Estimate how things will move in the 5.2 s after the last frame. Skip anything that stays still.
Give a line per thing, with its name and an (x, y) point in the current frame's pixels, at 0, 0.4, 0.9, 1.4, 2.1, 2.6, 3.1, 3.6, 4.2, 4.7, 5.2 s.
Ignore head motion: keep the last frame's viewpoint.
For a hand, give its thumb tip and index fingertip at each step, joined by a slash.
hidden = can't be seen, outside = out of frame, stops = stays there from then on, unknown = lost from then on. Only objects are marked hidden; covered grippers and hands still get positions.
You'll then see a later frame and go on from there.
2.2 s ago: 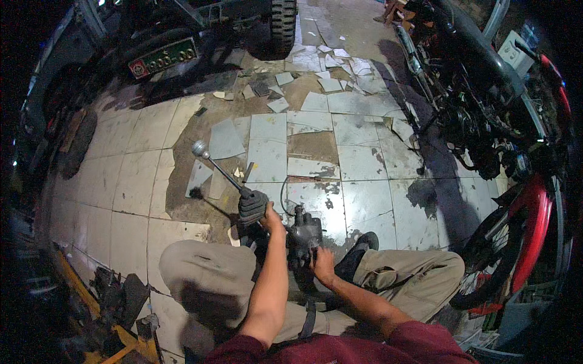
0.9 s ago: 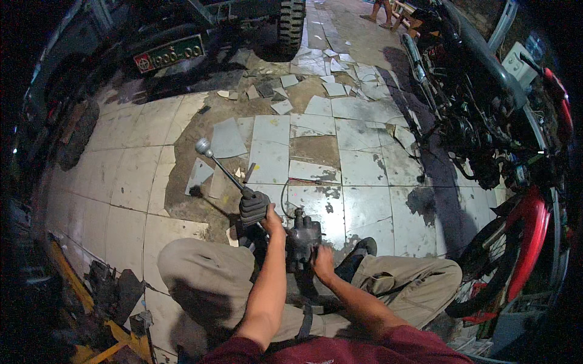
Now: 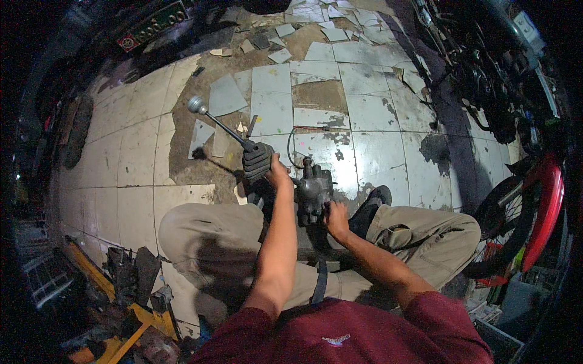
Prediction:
right hand: (328, 212)/(331, 203) (328, 210)/(332, 197) (332, 214)/(335, 203) (342, 189)/(345, 188) (333, 201)/(333, 196) (333, 204)/(333, 198) (331, 201)/(331, 198) (331, 200)/(332, 195) (333, 201)/(334, 196) stops

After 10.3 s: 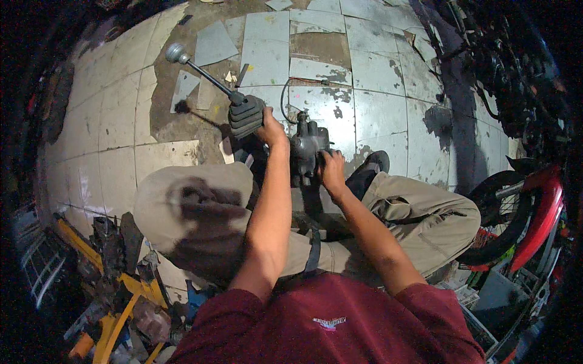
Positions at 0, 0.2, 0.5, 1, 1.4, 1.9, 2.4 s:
right hand: (321, 171)/(322, 156) (318, 174)/(318, 160) (356, 131)/(360, 133) (330, 165)/(327, 149) (318, 184)/(316, 158) (314, 182)/(313, 159) (312, 183)/(315, 159)

